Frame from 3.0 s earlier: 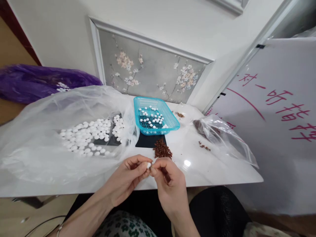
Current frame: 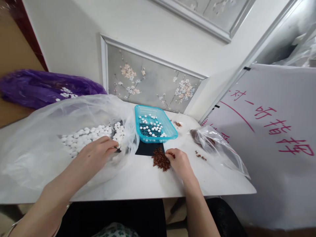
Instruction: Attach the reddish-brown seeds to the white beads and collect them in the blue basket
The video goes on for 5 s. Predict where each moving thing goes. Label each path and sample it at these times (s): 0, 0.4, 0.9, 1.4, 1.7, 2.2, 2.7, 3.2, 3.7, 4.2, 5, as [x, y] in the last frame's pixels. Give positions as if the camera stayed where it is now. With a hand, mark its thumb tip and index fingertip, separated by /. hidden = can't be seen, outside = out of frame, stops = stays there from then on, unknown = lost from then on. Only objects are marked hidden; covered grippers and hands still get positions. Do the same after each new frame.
white bead: hidden [157, 179] [154, 173] [151, 171] [151, 172] [151, 171] [150, 171] [150, 171] [151, 172] [150, 171] [153, 180]
reddish-brown seed: hidden hidden [170, 154] [157, 171] [158, 171] [155, 172] [155, 172] [154, 172] [153, 173] [152, 173] hidden
left hand: [118, 148]/[121, 148] [158, 179]/[161, 177] [155, 172]/[156, 170] [152, 167]/[155, 172] [152, 168]/[154, 171] [150, 169]/[153, 169] [150, 169]/[151, 168] [150, 170]/[151, 170] [150, 171]/[150, 171] [150, 170]/[151, 169] [153, 173]/[152, 163]
right hand: [170, 155]/[165, 156] [173, 153]/[169, 156] [173, 155]/[170, 153] [162, 170]/[160, 171] [161, 170]/[160, 173] [159, 172]/[158, 178] [160, 172]/[157, 177] [161, 172]/[156, 176] [160, 172]/[154, 177] [157, 172]/[154, 172] [156, 177]/[146, 171]

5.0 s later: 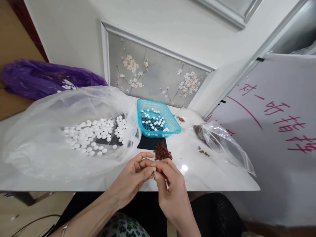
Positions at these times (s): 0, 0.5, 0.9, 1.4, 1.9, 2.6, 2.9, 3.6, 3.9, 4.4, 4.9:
white bead: [154, 173] [157, 164] hidden hidden hidden hidden hidden hidden hidden hidden hidden
white bead: [115, 147] [115, 147] [119, 144] [124, 141] [130, 137] [150, 163] [148, 163] [150, 165] [151, 166] stops
reddish-brown seed: hidden hidden hidden hidden [173, 157] [157, 166] [154, 168] stops
left hand: [154, 167]/[154, 157] [156, 161]/[155, 158] [160, 112]/[156, 106] [113, 143]/[119, 144] [129, 143]/[131, 142] [149, 163]/[151, 161] [149, 160]/[150, 166] [151, 161]/[151, 167] [152, 164]/[150, 169] [152, 165]/[150, 169] [153, 164]/[152, 160]
right hand: [157, 171]/[148, 164] [163, 169]/[157, 158] [180, 160]/[175, 157] [174, 162]/[170, 162] [176, 159]/[173, 157] [160, 167]/[158, 168] [158, 167]/[156, 171] [159, 168]/[155, 173] [159, 169]/[156, 174] [157, 169]/[154, 174] [157, 171]/[148, 162]

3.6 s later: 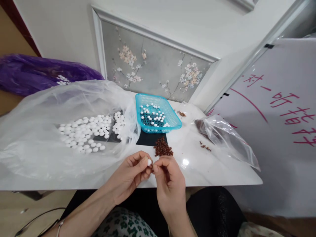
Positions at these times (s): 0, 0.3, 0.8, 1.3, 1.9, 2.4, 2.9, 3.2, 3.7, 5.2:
white bead: [149, 162] [150, 163] [151, 164] [152, 163] [154, 169] [155, 160] hidden hidden hidden hidden
white bead: [102, 147] [102, 147] [102, 147] [102, 147] [102, 147] [102, 147] [102, 148] [102, 148] [101, 149] [150, 163]
reddish-brown seed: hidden hidden hidden hidden hidden hidden hidden hidden [172, 157] [154, 168]
left hand: [150, 158]/[150, 164] [151, 161]/[149, 166] [151, 162]/[149, 166] [153, 161]/[151, 156] [156, 167]/[152, 158] [155, 157]/[156, 157] unknown
right hand: [158, 165]/[155, 170] [158, 165]/[155, 171] [157, 165]/[154, 171] [157, 168]/[147, 159] [158, 168]/[147, 164] [176, 156]/[171, 148] [175, 159]/[170, 157] [173, 161]/[169, 162] [177, 160]/[175, 157] [158, 168]/[157, 169]

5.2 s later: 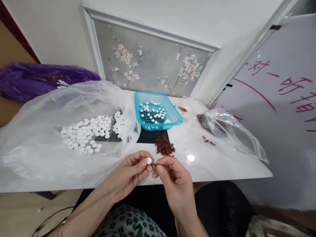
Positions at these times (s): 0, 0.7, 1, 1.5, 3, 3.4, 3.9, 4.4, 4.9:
white bead: [149, 161] [150, 162] [151, 162] [152, 163] [153, 169] [155, 147] hidden hidden hidden
left hand: [149, 161]/[151, 160] [150, 164]/[151, 161] [151, 164]/[151, 161] [152, 165]/[151, 162] [156, 173]/[154, 155] [155, 146]/[158, 137] [112, 117]/[120, 113] [101, 140]/[110, 139] [112, 138]/[117, 140]
right hand: [159, 165]/[157, 166] [161, 165]/[158, 172] [161, 166]/[157, 172] [160, 164]/[156, 170] [164, 172]/[160, 157] [184, 157]/[181, 148] [175, 156]/[173, 157] [182, 157]/[179, 157] [181, 157]/[179, 155]

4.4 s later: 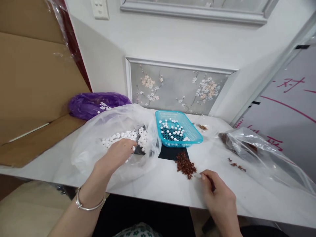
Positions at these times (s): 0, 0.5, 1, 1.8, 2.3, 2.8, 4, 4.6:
white bead: hidden [140, 148] [178, 171] [175, 170] [171, 170] [172, 172] [174, 171] [176, 175]
reddish-brown seed: [200, 174] [201, 171] [198, 174] [184, 176] [179, 176] [177, 175] [177, 173] [178, 178]
left hand: [130, 149]/[137, 149] [140, 149]/[143, 151] [178, 172]/[180, 168] [174, 170]/[177, 167] [172, 167]/[174, 171] [172, 168]/[176, 170] [174, 169]/[177, 175] [177, 173]/[176, 169]
right hand: [205, 177]/[202, 176] [205, 176]/[202, 174] [199, 177]/[198, 176] [187, 177]/[185, 177] [183, 175]/[182, 180] [180, 178]/[179, 183] [179, 174]/[179, 176] [178, 181]/[170, 169]

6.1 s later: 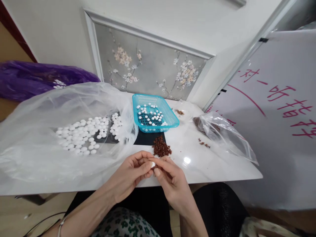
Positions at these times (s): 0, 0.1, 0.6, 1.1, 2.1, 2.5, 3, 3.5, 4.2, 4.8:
white bead: [153, 165] [153, 165] [159, 159] [163, 126] hidden hidden hidden hidden hidden hidden
white bead: hidden hidden hidden hidden [123, 140] [152, 164] [150, 160] [147, 161] stops
reddish-brown seed: hidden hidden hidden hidden hidden [171, 152] [163, 157] [153, 164] [150, 165] [149, 165]
left hand: [153, 163]/[154, 161] [154, 164]/[154, 161] [150, 164]/[155, 158] [79, 140]/[89, 140] [120, 144]/[123, 142] [157, 165]/[157, 165] [150, 161]/[152, 159] [148, 158]/[151, 162] [148, 161]/[149, 161] [148, 162]/[148, 163]
right hand: [156, 170]/[148, 159] [156, 170]/[148, 160] [161, 161]/[157, 157] [163, 120]/[161, 122] [175, 152]/[170, 152] [176, 154]/[172, 153] [166, 159]/[164, 157] [156, 164]/[154, 165] [155, 164]/[152, 169] [155, 164]/[152, 169]

